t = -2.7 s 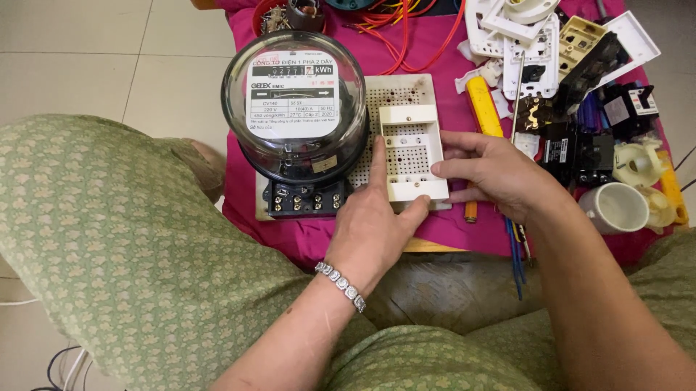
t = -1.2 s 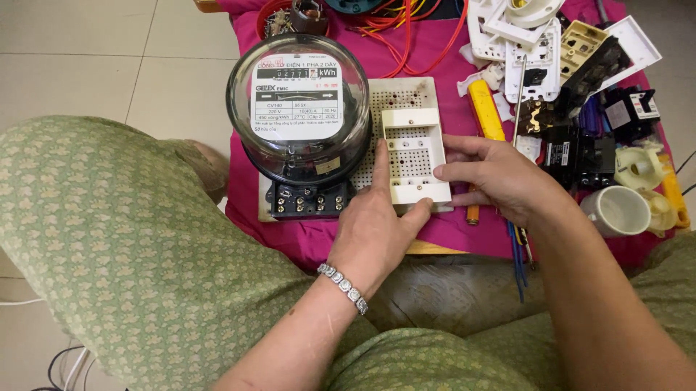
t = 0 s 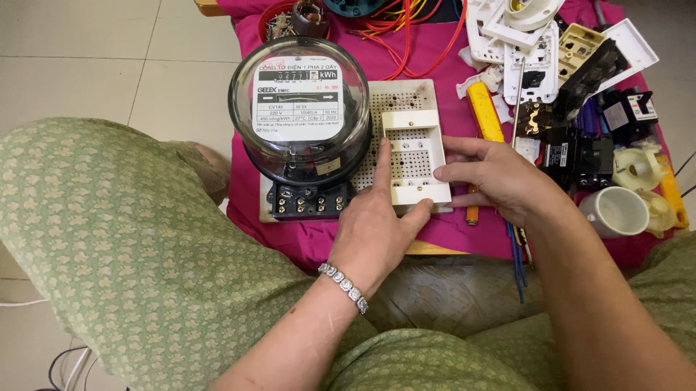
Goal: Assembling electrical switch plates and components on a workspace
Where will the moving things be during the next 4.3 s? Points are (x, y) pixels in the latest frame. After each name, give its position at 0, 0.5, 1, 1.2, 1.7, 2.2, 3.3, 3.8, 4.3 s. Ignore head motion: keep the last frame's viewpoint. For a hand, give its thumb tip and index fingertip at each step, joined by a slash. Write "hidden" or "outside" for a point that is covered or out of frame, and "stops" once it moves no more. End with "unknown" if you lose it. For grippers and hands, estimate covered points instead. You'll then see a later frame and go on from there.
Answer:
left hand: (424, 206)/(376, 141) (423, 207)/(376, 141) (424, 208)/(375, 142) (425, 205)/(376, 141) (423, 206)/(376, 142) (422, 205)/(376, 142) (423, 206)/(377, 143) (419, 210)/(378, 144) (421, 225)/(377, 145)
right hand: (442, 172)/(434, 149) (442, 173)/(434, 148) (443, 174)/(434, 150) (441, 173)/(436, 151) (442, 172)/(435, 148) (441, 173)/(437, 149) (435, 179)/(432, 119) (414, 198)/(443, 126) (413, 198)/(440, 126)

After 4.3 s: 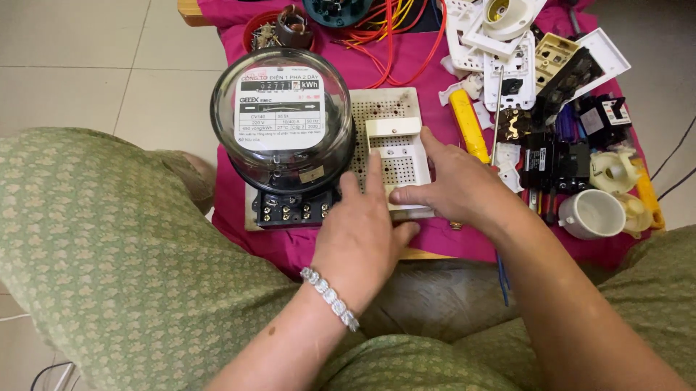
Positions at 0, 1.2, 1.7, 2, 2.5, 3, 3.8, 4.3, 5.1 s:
white plastic mounting box: (399, 164) (398, 168) (400, 168) (401, 172) (395, 162) (402, 160) (400, 157) (401, 157) (412, 188)
small motor stator with copper coils: (294, 28) (294, 28) (294, 28) (294, 28) (294, 28) (284, 25) (307, 28) (328, 52) hidden
left hand: (409, 228)/(364, 151) (391, 210)/(362, 142) (389, 206)/(367, 143) (392, 210)/(367, 145) (401, 211)/(363, 140) (389, 184)/(361, 131) (387, 187)/(367, 139) (389, 190)/(362, 136) (392, 178)/(367, 143)
right hand: (401, 203)/(425, 132) (400, 204)/(423, 136) (402, 204)/(418, 135) (406, 203)/(423, 137) (388, 92)/(393, 85) (312, 38)/(307, 16) (322, 36)/(320, 28) (350, 35)/(347, 23) (296, 72)/(291, 56)

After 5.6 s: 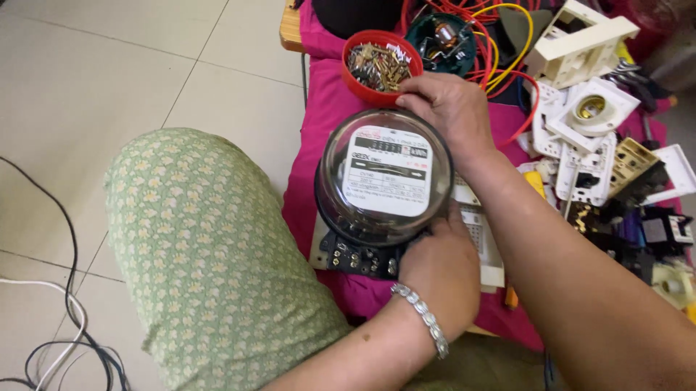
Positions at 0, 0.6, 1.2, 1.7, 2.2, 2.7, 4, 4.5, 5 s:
white plastic mounting box: (482, 237) (475, 255) (477, 254) (484, 250) (481, 251) (481, 250) (484, 256) (484, 258) (478, 254)
red bowl of screws: (382, 66) (578, 172) (550, 205) (567, 191) (552, 190) (512, 161) (516, 179) (501, 182) (508, 186)
left hand: (458, 259)/(444, 200) (464, 297)/(443, 215) (473, 299)/(444, 216) (477, 296)/(450, 213) (473, 295)/(447, 214) (472, 295)/(446, 215) (476, 300)/(451, 217) (480, 308)/(446, 219) (487, 313)/(440, 251)
right hand: (403, 102)/(403, 89) (595, 222)/(602, 202) (560, 246)/(565, 235) (575, 233)/(582, 221) (561, 226)/(568, 216) (522, 196)/(523, 185) (520, 213)/(524, 202) (509, 217)/(508, 202) (490, 277)/(499, 248)

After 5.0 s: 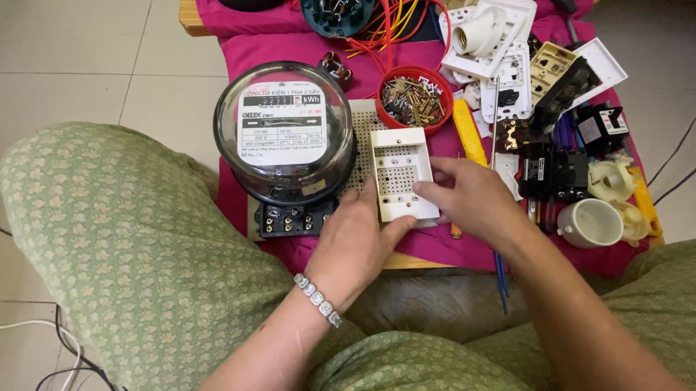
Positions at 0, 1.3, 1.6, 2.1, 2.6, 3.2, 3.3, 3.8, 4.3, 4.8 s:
left hand: (416, 224)/(370, 183) (386, 242)/(365, 190) (395, 242)/(366, 194) (410, 227)/(367, 199) (403, 228)/(367, 199) (407, 227)/(366, 199) (407, 228)/(366, 200) (407, 228)/(367, 195) (407, 228)/(367, 162) (408, 230)/(368, 163)
right hand: (419, 193)/(431, 168) (429, 193)/(429, 169) (424, 199)/(421, 177) stops

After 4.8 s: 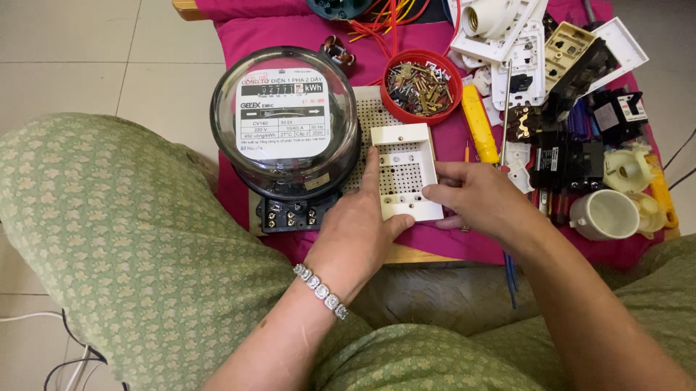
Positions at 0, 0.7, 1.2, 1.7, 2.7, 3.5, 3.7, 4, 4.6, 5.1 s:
right hand: (425, 194)/(427, 166) (423, 193)/(424, 167) (428, 196)/(429, 173) (418, 191)/(428, 150) stops

